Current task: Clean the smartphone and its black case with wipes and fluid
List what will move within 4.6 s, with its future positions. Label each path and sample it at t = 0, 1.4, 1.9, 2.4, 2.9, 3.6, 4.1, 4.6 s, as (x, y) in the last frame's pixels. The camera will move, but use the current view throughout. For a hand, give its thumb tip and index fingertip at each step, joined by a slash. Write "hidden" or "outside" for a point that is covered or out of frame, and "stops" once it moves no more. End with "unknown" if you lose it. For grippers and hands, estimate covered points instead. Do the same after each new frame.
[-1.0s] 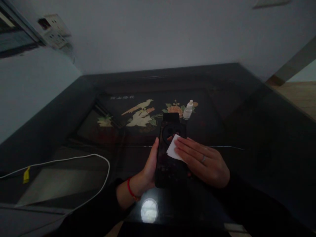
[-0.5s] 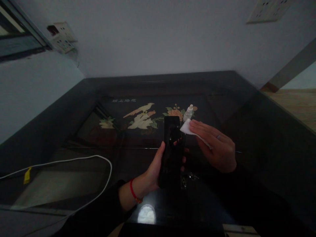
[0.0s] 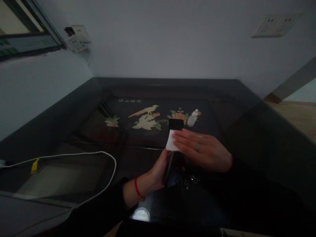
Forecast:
black phone case: (173, 163) (171, 156) (173, 158) (176, 150) (178, 153) (179, 160) (181, 161) (186, 165)
folded white wipe: (173, 141) (166, 182) (171, 185) (185, 190) (186, 176) (201, 150) (198, 161) (201, 149)
left hand: (171, 146)/(186, 156) (169, 141)/(180, 147) (164, 141)/(185, 145) (168, 141)/(183, 139) (173, 144)/(184, 150) (176, 145)/(185, 150) (177, 146)/(189, 151) (181, 146)/(195, 154)
right hand: (183, 150)/(174, 144) (177, 195)/(165, 185) (183, 195)/(170, 187) (198, 199)/(183, 194) (199, 188)/(186, 179) (208, 164)/(198, 153) (211, 172)/(201, 159) (212, 163)/(206, 151)

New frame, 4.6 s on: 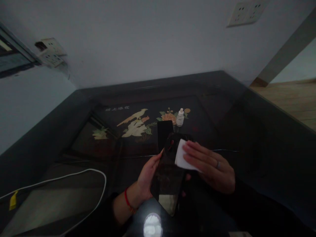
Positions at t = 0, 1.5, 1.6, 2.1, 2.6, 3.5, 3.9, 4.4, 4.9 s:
black phone case: (171, 174) (175, 164) (175, 164) (166, 169) (156, 147) (149, 138) (143, 139) stops
dark blue smartphone: (164, 130) (164, 130) (164, 130) (164, 130) (164, 130) (164, 130) (172, 147) (172, 150) (166, 157)
folded white wipe: (183, 155) (186, 133) (187, 133) (173, 150) (194, 130) (194, 132) (187, 134) (184, 138) (195, 133)
left hand: (165, 153)/(179, 160) (173, 185)/(171, 148) (174, 187)/(172, 150) (171, 179)/(170, 147) (158, 151)/(148, 130) (156, 135)/(144, 121) (165, 136)/(159, 125) (167, 137)/(159, 126) (156, 147)/(155, 134)
right hand: (197, 169)/(186, 158) (194, 134)/(182, 130) (199, 134)/(186, 129) (185, 166)/(171, 159) (202, 126)/(193, 125) (190, 135)/(189, 130) (187, 132)/(184, 130) (183, 134)/(180, 133) (195, 130)/(193, 130)

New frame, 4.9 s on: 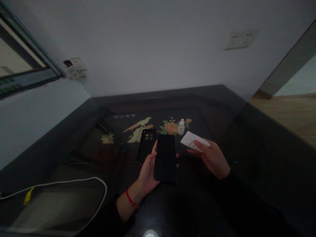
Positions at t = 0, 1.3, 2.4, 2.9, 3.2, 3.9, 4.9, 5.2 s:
dark blue smartphone: (166, 158) (172, 157) (172, 161) (171, 162) (171, 162) (169, 159) (168, 159) (166, 161)
folded white wipe: (193, 141) (191, 140) (177, 145) (170, 153) (173, 149) (179, 145) (162, 185) (175, 149)
left hand: (158, 151)/(158, 140) (164, 160)/(165, 149) (162, 156)/(173, 150) (161, 156)/(173, 152) (160, 155)/(171, 151) stops
right hand: (193, 139)/(191, 139) (191, 140)/(189, 137) (181, 158)/(173, 148) (177, 164)/(170, 156) (180, 161)/(171, 154) (183, 158)/(174, 149) (174, 190)/(163, 187) (181, 162)/(173, 155)

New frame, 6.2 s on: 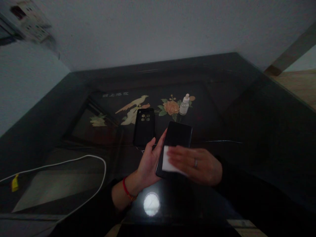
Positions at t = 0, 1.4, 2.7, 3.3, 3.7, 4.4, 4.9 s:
dark blue smartphone: (174, 150) (168, 148) (164, 144) (166, 150) (167, 156) (177, 164) (177, 168)
folded white wipe: (170, 159) (170, 161) (171, 174) (177, 148) (188, 134) (188, 127) (179, 137)
left hand: (157, 138)/(170, 130) (152, 135)/(166, 129) (150, 133)/(164, 128) (153, 135)/(170, 131) (156, 136)/(172, 130) (163, 142)/(180, 137) (165, 145)/(181, 139)
right hand: (182, 170)/(171, 164) (184, 169)/(171, 161) (186, 190)/(170, 176) (191, 161)/(178, 150) (198, 150)/(185, 139) (195, 133)/(182, 127) (187, 142)/(175, 135)

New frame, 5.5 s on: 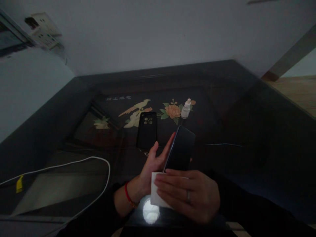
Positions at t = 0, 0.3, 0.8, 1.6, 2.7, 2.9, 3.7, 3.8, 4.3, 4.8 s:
dark blue smartphone: (178, 155) (177, 160) (181, 155) (177, 156) (170, 152) (169, 153) (175, 155) (179, 157) (182, 159) (180, 165)
folded white wipe: (160, 189) (171, 149) (165, 166) (171, 153) (191, 145) (195, 143) (202, 129) (204, 125) (196, 128) (175, 143)
left hand: (160, 142)/(177, 138) (161, 142)/(178, 139) (162, 142)/(177, 137) (162, 142)/(172, 136) (156, 139)/(168, 134) (159, 139)/(168, 134) (172, 149)/(170, 133) (176, 151)/(162, 130) (171, 146)/(173, 133) (171, 147)/(177, 141)
right hand: (174, 190)/(162, 182) (180, 164)/(170, 155) (179, 176)/(167, 168) (182, 164)/(171, 157) (200, 156)/(186, 150) (202, 141)/(192, 142) (207, 130)/(198, 126) (210, 126)/(202, 122) (202, 135)/(192, 123) (184, 154)/(175, 146)

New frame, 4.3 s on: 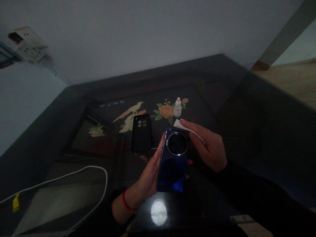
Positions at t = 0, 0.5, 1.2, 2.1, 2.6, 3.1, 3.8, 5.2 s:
dark blue smartphone: (173, 160) (174, 165) (175, 166) (175, 168) (177, 173) (173, 165) (172, 166) (166, 161)
folded white wipe: (184, 127) (165, 145) (193, 123) (183, 138) (178, 145) (202, 122) (195, 119) (179, 136)
left hand: (161, 148)/(164, 134) (163, 149)/(169, 141) (158, 153)/(162, 136) (159, 151)/(166, 136) (163, 158)/(172, 141) (155, 154)/(158, 137) (153, 151)/(158, 140) (149, 144)/(153, 134)
right hand: (191, 134)/(179, 123) (175, 154)/(165, 148) (202, 126)/(192, 119) (190, 140)/(180, 137) (184, 146)/(173, 144) (202, 123)/(197, 119) (201, 119)/(194, 116) (192, 143)/(178, 134)

